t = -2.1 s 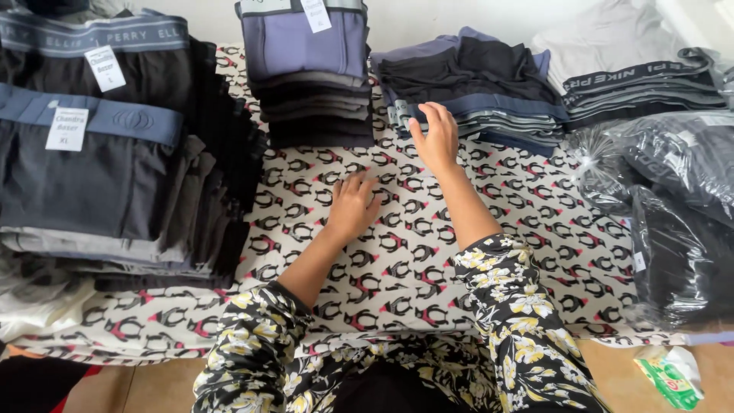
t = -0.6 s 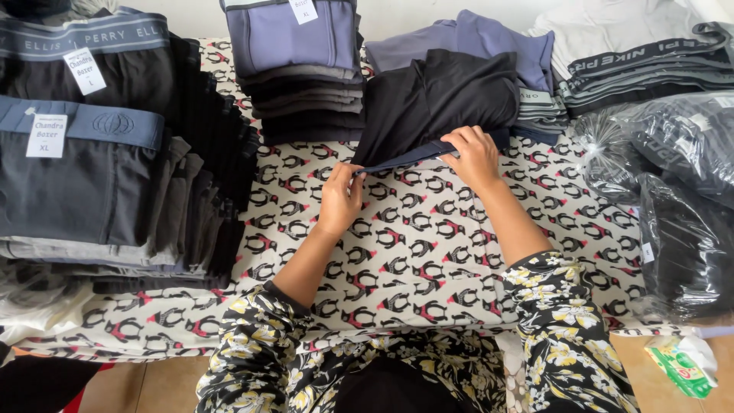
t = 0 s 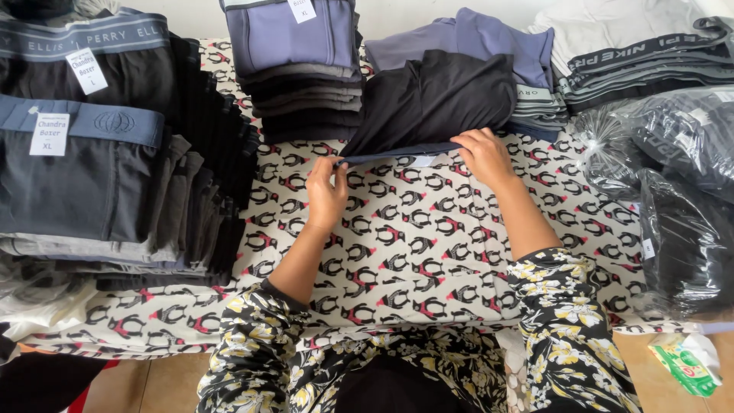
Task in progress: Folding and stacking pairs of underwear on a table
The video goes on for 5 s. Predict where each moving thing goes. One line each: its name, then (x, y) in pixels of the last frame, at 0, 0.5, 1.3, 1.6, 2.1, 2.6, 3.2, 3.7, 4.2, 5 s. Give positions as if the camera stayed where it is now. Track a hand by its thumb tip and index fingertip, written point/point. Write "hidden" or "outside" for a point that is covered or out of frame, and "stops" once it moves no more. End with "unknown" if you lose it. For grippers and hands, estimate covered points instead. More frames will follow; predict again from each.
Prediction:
black boxer briefs with navy waistband: (430, 106) (428, 129) (427, 201) (427, 203) (421, 204) (414, 206) (409, 204) stops
left hand: (341, 163)/(342, 164) (331, 186)/(334, 186) (324, 270)/(331, 267) (328, 275)/(328, 271) (367, 178)/(343, 167) (320, 160)/(311, 158) (307, 175)/(308, 160) (344, 173)/(346, 169) (407, 272)/(416, 254) (406, 277)/(425, 260)
right hand: (458, 150)/(454, 140) (495, 180)/(487, 174) (522, 252)/(505, 255) (520, 261)/(506, 259) (448, 174)/(439, 170) (416, 173)/(420, 152) (416, 172)/(421, 150) (417, 172)/(422, 150) (418, 173)/(422, 151) (413, 171)/(423, 140)

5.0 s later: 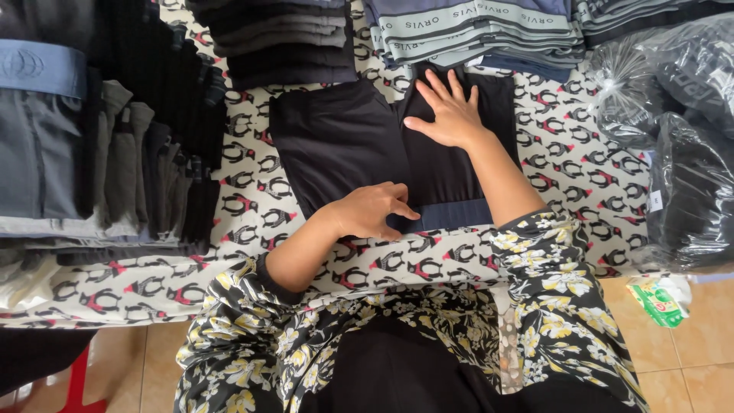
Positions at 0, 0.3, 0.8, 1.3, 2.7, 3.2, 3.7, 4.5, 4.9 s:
black boxer briefs with navy waistband: (404, 155) (404, 155) (404, 155) (404, 155) (405, 149) (397, 150) (394, 153) (379, 154) (376, 153)
left hand: (399, 237)/(419, 219) (417, 226)/(428, 200) (422, 232)/(434, 202) (422, 232)/(435, 205) (437, 239)/(451, 211) (437, 239)/(450, 212) (436, 239)/(449, 213) (447, 245)/(457, 214) (431, 224)/(422, 214)
right hand: (406, 120)/(417, 82) (423, 146)/(423, 113) (492, 109)/(492, 91) (480, 130)/(487, 106) (493, 95)/(487, 78) (420, 108)/(427, 76) (460, 150)/(476, 126) (448, 189)/(441, 178) (431, 193)/(435, 200)

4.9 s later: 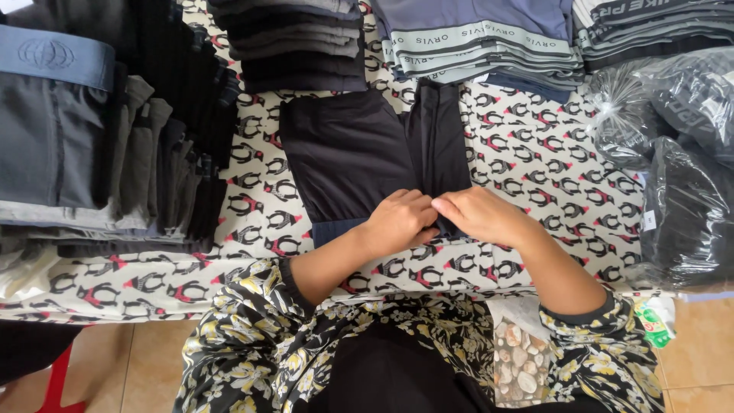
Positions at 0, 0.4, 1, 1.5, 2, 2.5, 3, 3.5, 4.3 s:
left hand: (434, 233)/(426, 223) (433, 234)/(443, 222) (434, 234)/(442, 226) (437, 233)/(441, 229) (439, 234)/(440, 234) (438, 237)/(445, 228) (438, 235)/(445, 222) (437, 240)/(429, 220) (407, 186)/(397, 187)
right hand: (436, 203)/(439, 210) (439, 115)/(440, 108) (424, 100)/(436, 89) (408, 93)/(414, 85) (402, 93)/(399, 85) (418, 133)/(425, 111) (413, 136)/(426, 110) (426, 194)/(423, 162) (400, 188)/(399, 158)

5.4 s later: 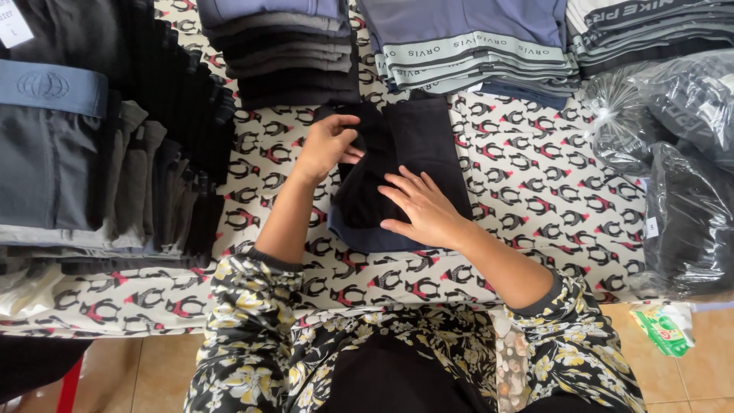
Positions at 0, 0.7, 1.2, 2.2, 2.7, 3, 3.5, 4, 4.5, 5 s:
black boxer briefs with navy waistband: (396, 170) (405, 172) (407, 169) (409, 170) (407, 167) (406, 169) (407, 169) (404, 174) (414, 167) (407, 168)
left hand: (355, 133)/(358, 121) (371, 141)/(374, 130) (352, 132)/(367, 104) (404, 175)/(400, 146) (403, 255)/(404, 220) (393, 253)/(400, 224) (350, 150)/(342, 154) (338, 115)/(332, 112) (406, 164)/(403, 169) (421, 229)/(418, 198)
right hand: (381, 226)/(382, 190) (372, 225)/(354, 208) (398, 243)/(392, 235) (419, 238)/(412, 235) (424, 222)/(418, 217) (420, 231)/(416, 225) (413, 239)/(409, 230) (413, 242)/(409, 232) (413, 242)/(409, 230) (436, 208)/(434, 203)

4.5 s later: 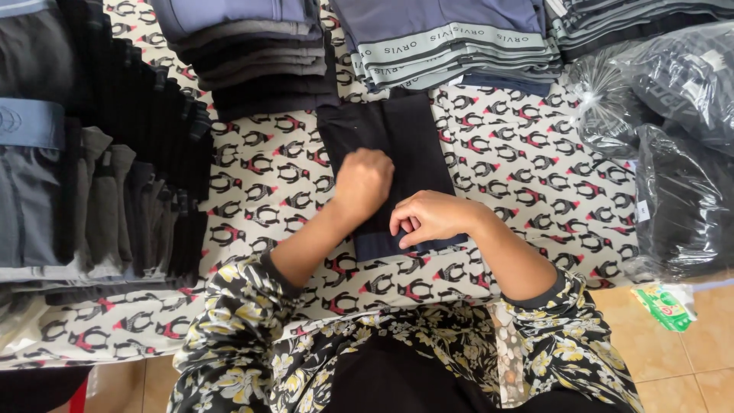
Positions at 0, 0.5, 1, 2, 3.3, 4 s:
left hand: (391, 166)/(388, 171) (411, 232)/(406, 200) (417, 252)/(411, 226) (416, 254)/(415, 230) (420, 256)/(428, 222) (403, 258)/(418, 219)
right hand: (402, 246)/(398, 234) (423, 211)/(421, 205) (424, 235)/(423, 223) (369, 147)/(364, 139) (411, 142)/(417, 111) (421, 242)/(416, 198)

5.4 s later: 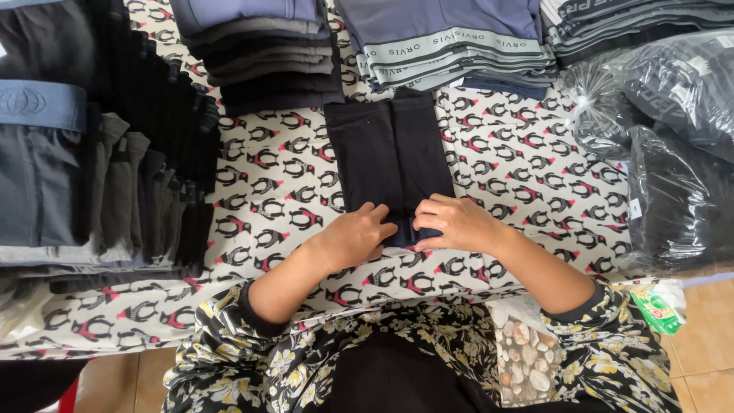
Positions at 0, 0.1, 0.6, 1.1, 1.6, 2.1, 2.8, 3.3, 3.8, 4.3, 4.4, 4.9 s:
black boxer briefs with navy waistband: (392, 170) (392, 170) (390, 165) (387, 188) (388, 182) (386, 172) (383, 167) stops
left hand: (380, 245)/(385, 232) (383, 240)/(383, 233) (384, 223)/(387, 217) (377, 221)/(384, 217) (350, 178)/(348, 154) (335, 155)/(330, 136) (324, 147)/(320, 127) (327, 147)/(312, 126) (336, 190)/(330, 196) (335, 180)/(317, 181) (350, 167)/(336, 160) (374, 203)/(353, 149)
right hand: (414, 246)/(423, 229) (414, 245)/(422, 228) (435, 227)/(425, 223) (417, 229)/(395, 227) (427, 191)/(414, 158) (425, 150)/(426, 127) (430, 138)/(433, 118) (401, 159)/(398, 137) (393, 173)/(395, 140) (389, 184)/(394, 139) (385, 193)/(392, 141) (405, 216)/(396, 143)

